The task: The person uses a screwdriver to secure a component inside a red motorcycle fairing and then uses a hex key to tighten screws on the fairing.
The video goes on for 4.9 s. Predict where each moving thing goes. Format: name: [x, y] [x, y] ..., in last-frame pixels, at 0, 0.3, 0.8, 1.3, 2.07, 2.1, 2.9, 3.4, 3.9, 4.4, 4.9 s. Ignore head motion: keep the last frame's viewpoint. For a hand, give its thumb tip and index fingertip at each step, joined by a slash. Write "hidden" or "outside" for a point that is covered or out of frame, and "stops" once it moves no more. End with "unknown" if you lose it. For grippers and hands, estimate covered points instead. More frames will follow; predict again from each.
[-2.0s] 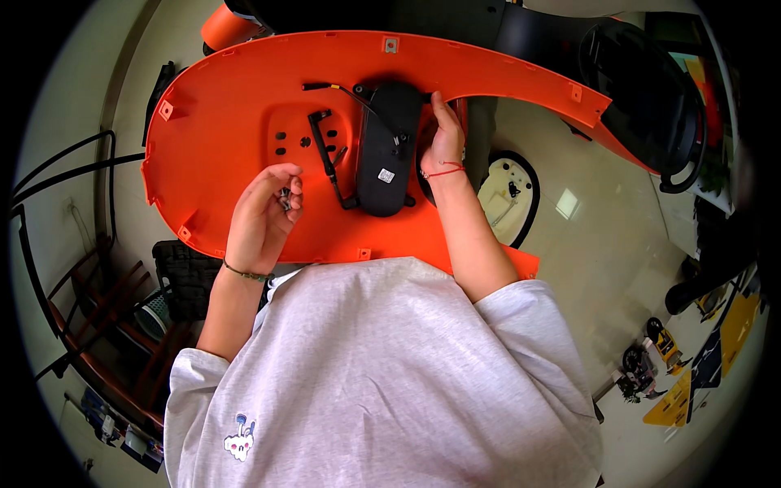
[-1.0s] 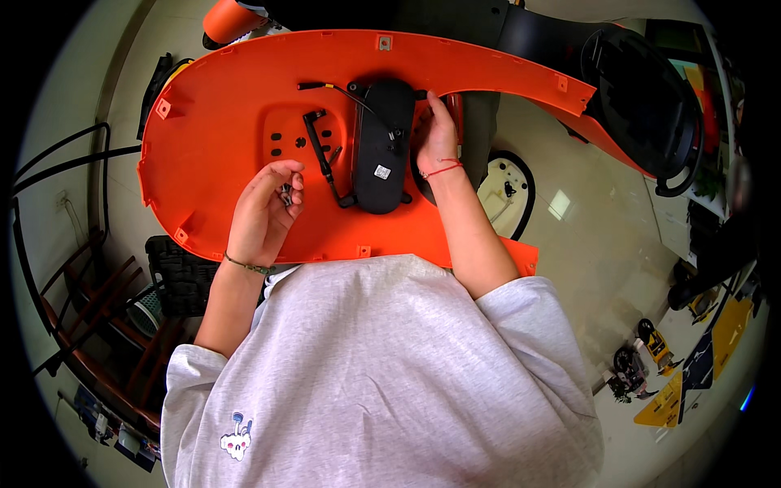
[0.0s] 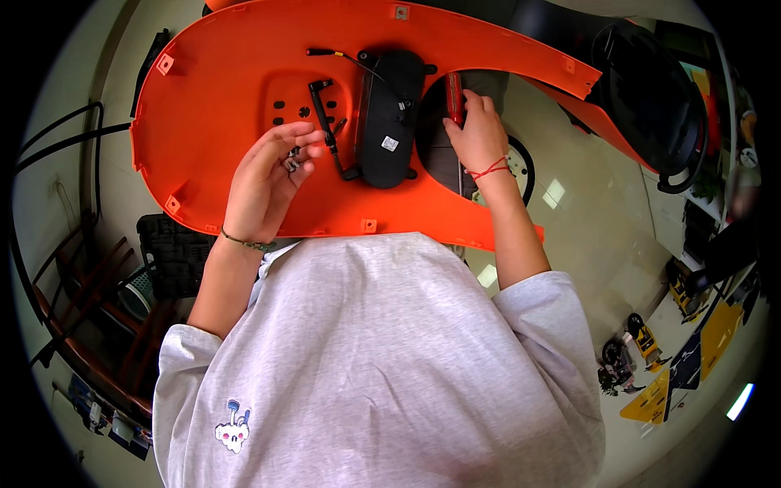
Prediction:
red-handled screwdriver: [456, 117] [461, 112] [435, 121] stops
handful of small metal screws: [292, 160] [300, 162] [311, 164] [343, 170] [351, 184] stops
small metal screw: hidden hidden hidden [343, 158] [415, 111] [411, 111] [396, 101] stops
left hand: [285, 138]/[308, 129] [293, 140]/[322, 126] [297, 134]/[334, 124] [328, 141]/[361, 130] [358, 160]/[381, 154] stops
right hand: [451, 121]/[468, 94] [457, 115]/[480, 88] [419, 121]/[418, 114] [365, 165]/[357, 150] [431, 119]/[434, 109] [427, 117]/[430, 108] [418, 108]/[418, 98] [416, 107]/[418, 100] [421, 108]/[422, 101] stops

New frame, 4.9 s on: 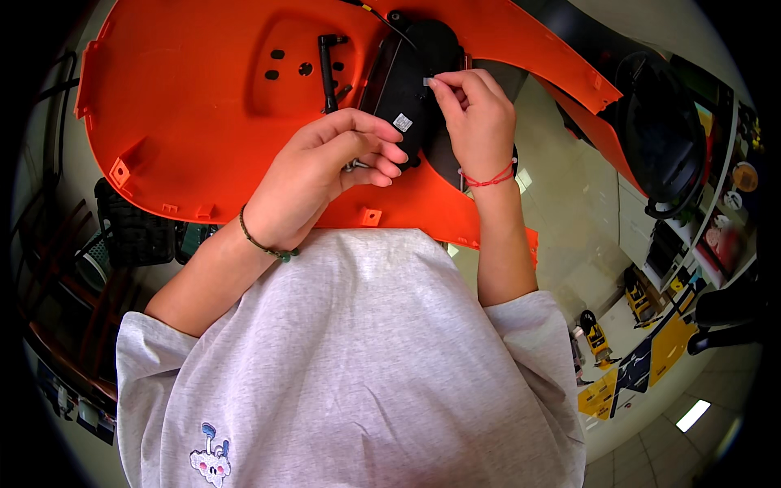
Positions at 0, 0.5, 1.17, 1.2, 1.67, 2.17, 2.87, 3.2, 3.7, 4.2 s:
red-handled screwdriver: [467, 66] [467, 66] [467, 66] [467, 66] [467, 100] [615, 169] [591, 155] [587, 154] [582, 149] [575, 150]
right hand: [438, 86]/[445, 86] [440, 88]/[445, 83] [438, 88]/[446, 84] [440, 86]/[448, 82] [456, 91]/[475, 77] [622, 192]/[673, 174] [594, 172]/[645, 156] [592, 172]/[645, 155] [582, 167]/[673, 146] [622, 196]/[651, 157]

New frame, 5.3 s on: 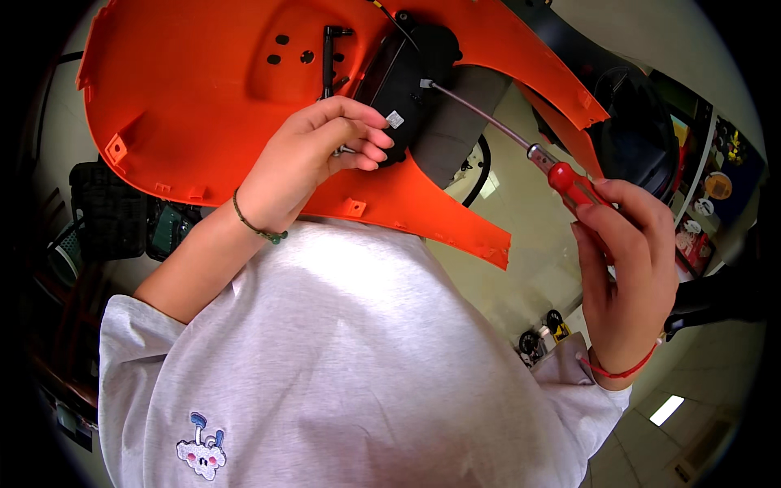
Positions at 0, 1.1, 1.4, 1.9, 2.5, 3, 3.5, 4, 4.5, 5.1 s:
red-handled screwdriver: [556, 173] [561, 157] [570, 156] [566, 163] [562, 157] [565, 168] [581, 208] [492, 127] [453, 148] [445, 162]
handful of small metal screws: [342, 151] [352, 152] [356, 153] [345, 152] [350, 151] [350, 153] [334, 151] [329, 143] stops
left hand: [360, 127]/[386, 124] [367, 127]/[392, 125] [373, 128]/[399, 126] [359, 125]/[386, 123] [366, 126]/[389, 120] [365, 124]/[388, 121] [345, 119]/[375, 119] [340, 114]/[366, 113] [338, 117]/[368, 114] [329, 110]/[351, 105]
right hand: [586, 217]/[601, 189] [582, 209]/[610, 179] [598, 201]/[620, 169] [587, 205]/[612, 178] [581, 209]/[617, 178] [573, 223]/[624, 182] [611, 238]/[660, 216] [478, 90]/[492, 67] [440, 114]/[453, 99] [437, 146]/[438, 131]

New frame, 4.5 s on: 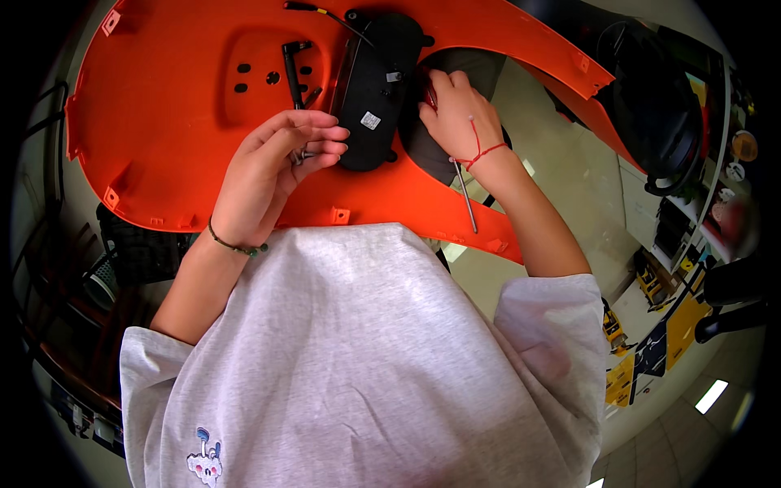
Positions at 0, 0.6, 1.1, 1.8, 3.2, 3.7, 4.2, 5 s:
red-handled screwdriver: [447, 137] [441, 153] [439, 155] hidden [420, 149] stops
handful of small metal screws: [300, 156] [295, 154] [299, 155] [312, 174] [312, 164] [313, 163] [315, 161] hidden
small metal screw: hidden hidden hidden [332, 141] [351, 14] [353, 16] [348, 14] hidden
left hand: [299, 128]/[332, 118] [290, 123]/[313, 113] [298, 125]/[320, 114] [323, 131]/[350, 146] [318, 137]/[347, 128] unknown
right hand: [426, 103]/[439, 85] [429, 137]/[429, 121] [431, 153]/[436, 127] [339, 154]/[350, 142] [362, 17]/[363, 12] [360, 16]/[367, 8] [358, 15]/[361, 6] [353, 17]/[365, 10]

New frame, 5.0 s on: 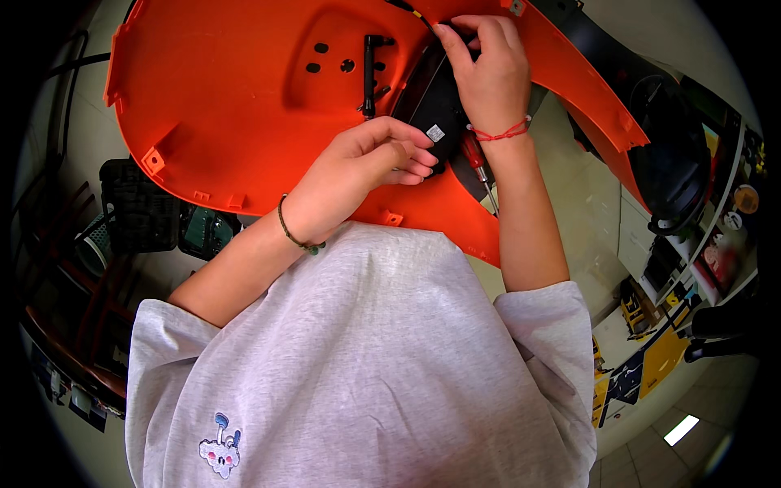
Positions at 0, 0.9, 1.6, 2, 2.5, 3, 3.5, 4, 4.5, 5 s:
black L-shaped socket wrench: [369, 90] [510, 71] [511, 35] [508, 34] [503, 32] [503, 35] [498, 23] [510, 32] stops
left hand: [406, 146]/[428, 145] [405, 174]/[428, 172] [412, 163]/[427, 170] [415, 163]/[429, 170] [416, 164]/[430, 171] [411, 171]/[431, 169] stops
right hand: [444, 29]/[456, 25] [551, 87]/[569, 41] [539, 56]/[559, 20] [530, 55]/[547, 22] [523, 47]/[533, 17] [509, 45]/[517, 18] [503, 17]/[531, 4] [486, 31]/[500, 10] [476, 31]/[486, 13] [478, 34]/[487, 14]

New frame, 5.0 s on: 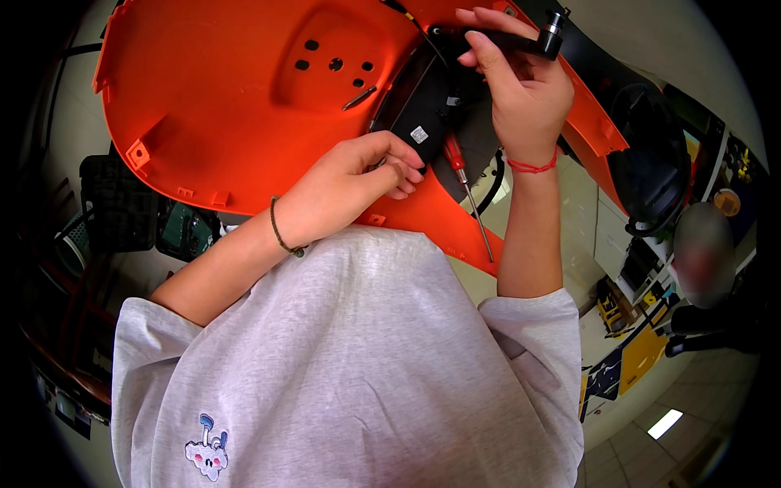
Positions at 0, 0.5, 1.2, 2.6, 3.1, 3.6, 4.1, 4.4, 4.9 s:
black L-shaped socket wrench: [502, 40] [493, 21] [505, 41] [500, 20] [508, 37] [500, 42] hidden hidden hidden
handful of small metal screws: hidden hidden hidden [377, 163] [372, 156] [357, 137] [351, 133] [340, 134] [342, 136]
left hand: [397, 169]/[417, 167] [396, 169]/[416, 165] [399, 167]/[419, 165] [386, 134]/[412, 135] [383, 124]/[406, 116] [365, 109]/[391, 98] [360, 100]/[375, 94] [351, 99]/[367, 94] [350, 101]/[369, 95]
right hand: [470, 39]/[481, 20] [471, 29]/[480, 14] [469, 28]/[492, 27] [477, 19]/[491, 4] [469, 18]/[487, 9] [463, 19]/[486, 15] [475, 18]/[498, 21] [471, 26]/[484, 15] [476, 38]/[488, 21]

